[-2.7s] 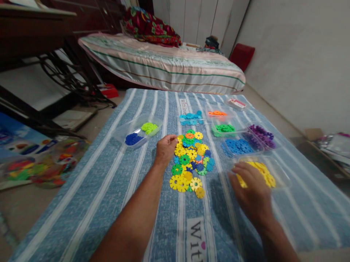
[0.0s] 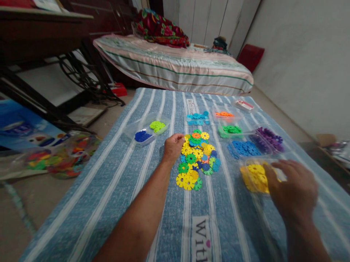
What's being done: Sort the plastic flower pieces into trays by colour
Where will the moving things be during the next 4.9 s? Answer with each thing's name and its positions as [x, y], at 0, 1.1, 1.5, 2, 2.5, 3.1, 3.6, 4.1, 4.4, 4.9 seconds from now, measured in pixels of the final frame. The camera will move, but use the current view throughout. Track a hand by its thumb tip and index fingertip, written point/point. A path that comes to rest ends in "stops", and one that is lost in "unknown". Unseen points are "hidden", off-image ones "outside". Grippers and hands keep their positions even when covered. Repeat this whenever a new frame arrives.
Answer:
green flower piece: [197, 185] [199, 183] [205, 175] hidden hidden hidden hidden hidden hidden hidden
right hand: [263, 168]/[267, 169] [197, 186]/[197, 181] [211, 174]/[207, 176] [216, 143]/[215, 146] [194, 177]/[195, 172] [207, 169]/[207, 171] [225, 171]/[225, 168] [199, 179]/[199, 175] [201, 179]/[201, 178] [263, 172]/[265, 175]

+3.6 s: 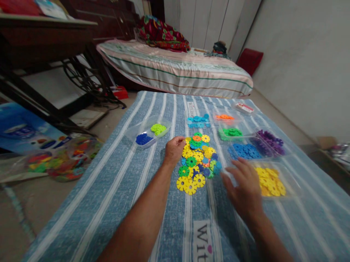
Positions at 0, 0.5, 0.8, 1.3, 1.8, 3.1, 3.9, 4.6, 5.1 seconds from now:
left hand: [185, 143]/[186, 140] [185, 142]/[186, 140] [186, 142]/[186, 140] [186, 142]/[186, 140] [185, 143]/[186, 140] [185, 143]/[186, 141] [185, 143]/[186, 141] [184, 143]/[185, 141] [179, 150]/[181, 149]
right hand: [227, 174]/[226, 171] [200, 182]/[200, 178] [202, 182]/[202, 181] [265, 175]/[267, 178] [200, 192]/[200, 188] [259, 180]/[260, 178] [179, 189]/[179, 185] [240, 175]/[238, 174] [209, 155]/[208, 152]

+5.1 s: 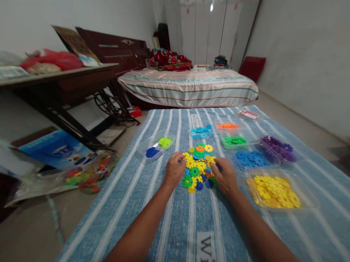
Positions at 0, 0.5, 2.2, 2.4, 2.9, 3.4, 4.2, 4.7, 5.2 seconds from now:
green flower piece: [187, 182] [185, 181] [182, 174] stops
left hand: [184, 161]/[186, 159] [188, 185]/[187, 180] [227, 177]/[230, 178] [193, 183]/[196, 180] [191, 189]/[190, 194] [243, 187]/[248, 191] [196, 184]/[194, 183] [195, 175]/[192, 176] [223, 173]/[226, 174]

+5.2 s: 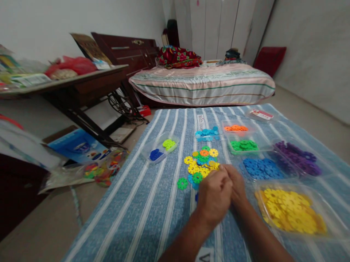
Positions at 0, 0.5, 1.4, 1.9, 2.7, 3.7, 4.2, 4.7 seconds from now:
green flower piece: [197, 178] [197, 178] [197, 178] [196, 176] [222, 149] hidden hidden hidden
yellow flower piece: hidden hidden hidden [204, 172] [204, 172] [204, 172] [212, 170] [205, 167]
left hand: [228, 184]/[231, 185] [183, 186]/[181, 183] [218, 145]/[217, 143] [198, 180]/[196, 177] [219, 150]/[219, 147] [202, 174]/[202, 171] [211, 171]/[209, 170] [204, 170]/[205, 169]

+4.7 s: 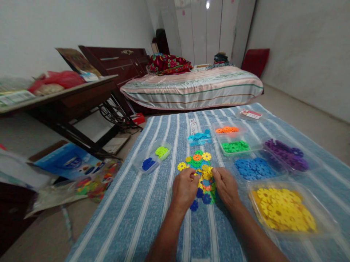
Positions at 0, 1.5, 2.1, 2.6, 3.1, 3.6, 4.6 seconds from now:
yellow flower piece: hidden [194, 179] [196, 177] [196, 177] [202, 170] [208, 166] hidden
left hand: [197, 176]/[198, 175] [224, 183]/[226, 181] [197, 181]/[194, 176] [194, 178]/[194, 174] [198, 170]/[198, 167] [203, 167]/[204, 161] [211, 172]/[215, 170]

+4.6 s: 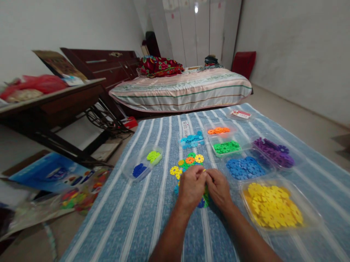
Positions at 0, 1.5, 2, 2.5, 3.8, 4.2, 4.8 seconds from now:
left hand: [204, 175]/[207, 173] [188, 180]/[187, 184] [180, 177]/[180, 186] [210, 168]/[213, 169] [186, 178]/[183, 175] [187, 179]/[184, 181] [184, 178]/[182, 174]

